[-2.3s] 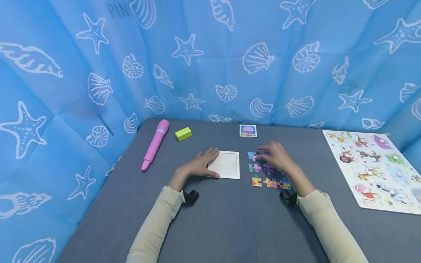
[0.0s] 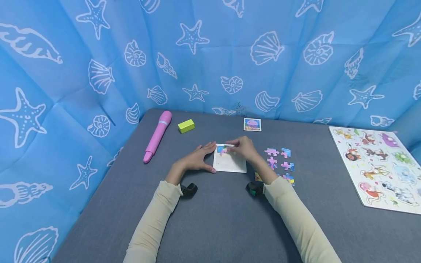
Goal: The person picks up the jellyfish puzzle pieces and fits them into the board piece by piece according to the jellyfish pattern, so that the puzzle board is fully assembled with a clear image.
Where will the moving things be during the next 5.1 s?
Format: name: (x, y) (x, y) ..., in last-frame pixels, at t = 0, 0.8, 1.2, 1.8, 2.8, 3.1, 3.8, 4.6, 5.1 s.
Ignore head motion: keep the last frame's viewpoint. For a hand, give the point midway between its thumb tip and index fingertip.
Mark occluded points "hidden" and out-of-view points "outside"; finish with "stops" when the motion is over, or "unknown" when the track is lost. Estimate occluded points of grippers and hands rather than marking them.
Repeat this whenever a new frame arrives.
pink jellyfish head puzzle piece: (272, 152) (272, 152) (273, 151) (267, 148) (232, 150) stops
right hand: (231, 146) (281, 150) (281, 152) (275, 149) (240, 151) (239, 152) (235, 150) (240, 146) (284, 147)

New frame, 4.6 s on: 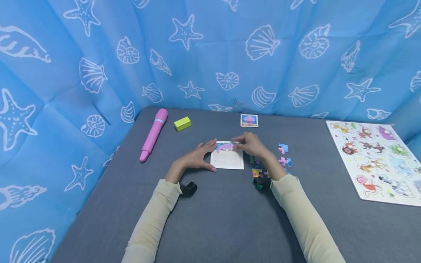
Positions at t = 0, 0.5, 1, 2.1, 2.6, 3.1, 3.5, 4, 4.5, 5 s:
blue corner puzzle piece with pink tab: (283, 148) (283, 148) (284, 147) (249, 142) (237, 147) stops
right hand: (237, 143) (281, 143) (290, 148) (255, 143) (241, 147) (239, 147) (238, 148) (239, 148) (243, 147) (262, 157)

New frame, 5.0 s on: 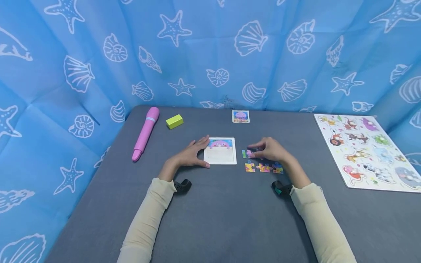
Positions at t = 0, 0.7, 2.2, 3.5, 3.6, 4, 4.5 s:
green and pink puzzle piece: (248, 153) (247, 153) (212, 149) stops
right hand: (254, 152) (253, 153) (216, 150) (218, 150) (218, 150) (217, 150) (228, 147)

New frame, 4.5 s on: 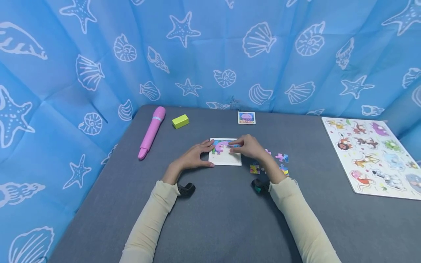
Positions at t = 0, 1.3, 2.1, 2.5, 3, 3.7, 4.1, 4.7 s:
pink jellyfish body puzzle piece: (268, 153) (267, 154) (245, 144) (226, 149) stops
right hand: (233, 148) (275, 155) (252, 145) (234, 148) (230, 149) (228, 150) (230, 148) (276, 150)

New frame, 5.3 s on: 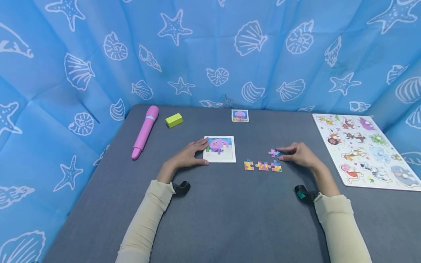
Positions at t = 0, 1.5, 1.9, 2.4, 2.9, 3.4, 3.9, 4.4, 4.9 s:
pink and blue edge puzzle piece: (275, 153) (228, 148) stops
right hand: (282, 154) (236, 147) (232, 148) (231, 147) (231, 148) (228, 149) (231, 149) (230, 148) (241, 145)

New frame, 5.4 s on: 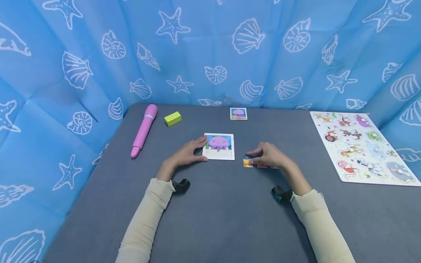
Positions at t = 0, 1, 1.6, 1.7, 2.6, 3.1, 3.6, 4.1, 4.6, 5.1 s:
yellow-orange corner puzzle piece: (248, 163) (235, 152) (211, 152) stops
orange and pink edge puzzle piece: (261, 165) (261, 165) (261, 165) (261, 165) (261, 165) (261, 165) (263, 163) (262, 161) (241, 152) (218, 151)
right hand: (251, 158) (242, 153) (217, 152) (216, 152) (220, 147) (259, 154) (268, 163) (267, 162) (247, 153) (227, 152)

